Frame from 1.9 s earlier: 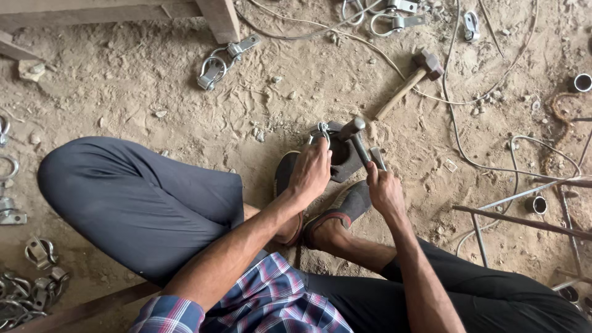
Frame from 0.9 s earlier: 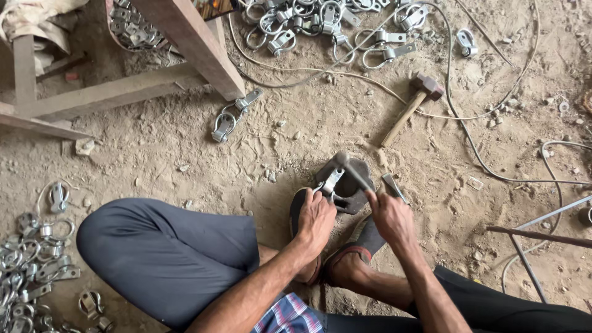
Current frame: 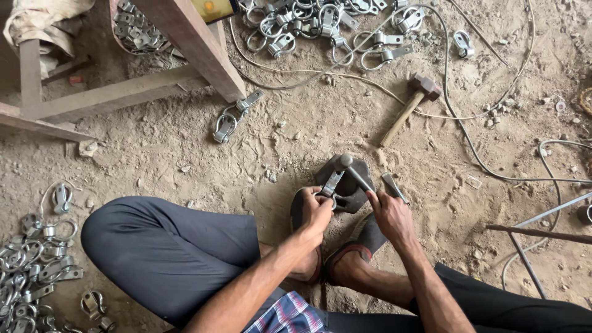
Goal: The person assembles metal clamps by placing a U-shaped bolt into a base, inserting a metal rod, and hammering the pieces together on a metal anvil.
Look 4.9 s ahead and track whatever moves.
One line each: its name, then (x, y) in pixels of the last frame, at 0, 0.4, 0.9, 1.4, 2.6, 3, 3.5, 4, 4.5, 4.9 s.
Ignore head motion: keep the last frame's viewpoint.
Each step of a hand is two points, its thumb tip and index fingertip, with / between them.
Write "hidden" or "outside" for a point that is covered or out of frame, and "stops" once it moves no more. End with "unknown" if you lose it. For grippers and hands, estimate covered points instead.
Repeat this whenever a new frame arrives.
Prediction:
ball-peen hammer with metal handle: (356, 175) (355, 175) (356, 175) (354, 173) (348, 179) (343, 181) (354, 179) (357, 175) (353, 176) (369, 177)
silver metal clamp with ring: (330, 186) (326, 184) (326, 184) (325, 181) stops
left hand: (333, 199)/(321, 189) (318, 187)/(308, 184) (315, 185)/(310, 184) (311, 183)/(307, 187) (309, 176)/(299, 180) (305, 177)/(304, 183) stops

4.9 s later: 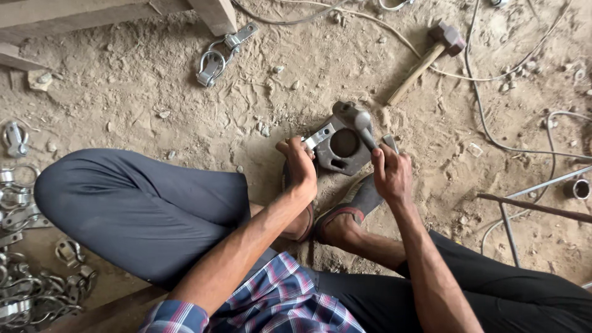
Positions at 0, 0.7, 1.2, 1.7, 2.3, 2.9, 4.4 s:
ball-peen hammer with metal handle: (368, 137) (353, 143) (353, 137) (356, 139) (353, 137) (352, 136) (338, 141)
silver metal clamp with ring: (315, 140) (315, 140) (332, 71) outside hidden hidden hidden
silver metal clamp with ring: (210, 70) (210, 70) (210, 70) (210, 70) (208, 60) (242, 70) (306, 126)
left hand: (297, 139)/(297, 143) (296, 138)/(297, 142) (325, 132)/(317, 139) outside (229, 84)/(212, 61) (225, 55)/(218, 53) (290, 122)/(291, 125)
right hand: (378, 148)/(378, 165) (368, 157)/(374, 171) (369, 153)/(375, 168) (369, 155)/(376, 171) (367, 154)/(371, 166) (367, 152)/(370, 165) (346, 161)/(359, 174)

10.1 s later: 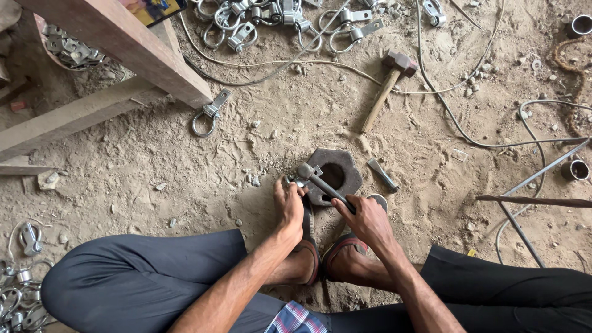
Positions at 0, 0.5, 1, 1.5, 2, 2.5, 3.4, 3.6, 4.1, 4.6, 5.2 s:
ball-peen hammer with metal handle: (323, 185) (325, 186) (325, 183) (332, 177) (326, 181) (329, 177) (338, 177) stops
left hand: (292, 186)/(284, 175) (292, 186)/(285, 173) (290, 189)/(285, 174) (286, 190)/(283, 175) (284, 187)/(276, 172) (288, 190)/(277, 172) (286, 181)/(281, 173) (282, 176)/(292, 179) stops
right hand: (334, 203)/(346, 209) (335, 205)/(345, 209) (336, 202)/(349, 211) (348, 193)/(350, 213) (341, 201)/(352, 212) (342, 195)/(346, 207) stops

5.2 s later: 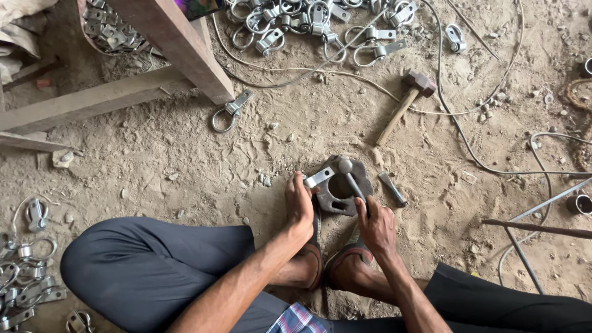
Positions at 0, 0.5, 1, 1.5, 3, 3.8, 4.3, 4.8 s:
ball-peen hammer with metal handle: (352, 182) (354, 184) (359, 181) (348, 181) (357, 182) (356, 176) (362, 174) (357, 179)
left hand: (294, 176)/(301, 175) (291, 176)/(304, 185) (292, 175)/(304, 186) (289, 174)/(301, 188) (295, 182)/(305, 179) (293, 183)/(299, 179) (296, 181)/(304, 178) (296, 179)/(306, 179)

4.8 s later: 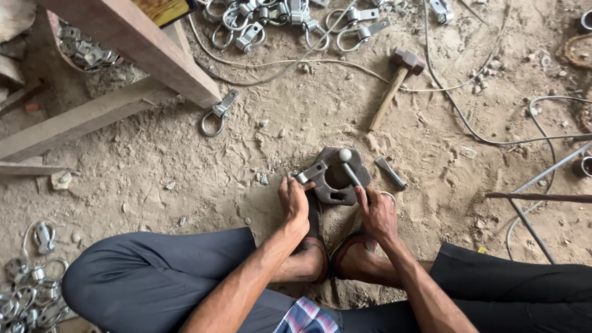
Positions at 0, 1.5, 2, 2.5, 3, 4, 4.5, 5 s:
ball-peen hammer with metal handle: (352, 172) (350, 171) (349, 173) (344, 175) (342, 173) (340, 172) (339, 176) (336, 176)
right hand: (358, 187)/(362, 203) (354, 187)/(363, 201) (356, 188)/(364, 203) (352, 192)/(361, 204) (350, 190)/(362, 203) (348, 189)/(360, 202) (350, 191)/(355, 199) (347, 189)/(351, 197)

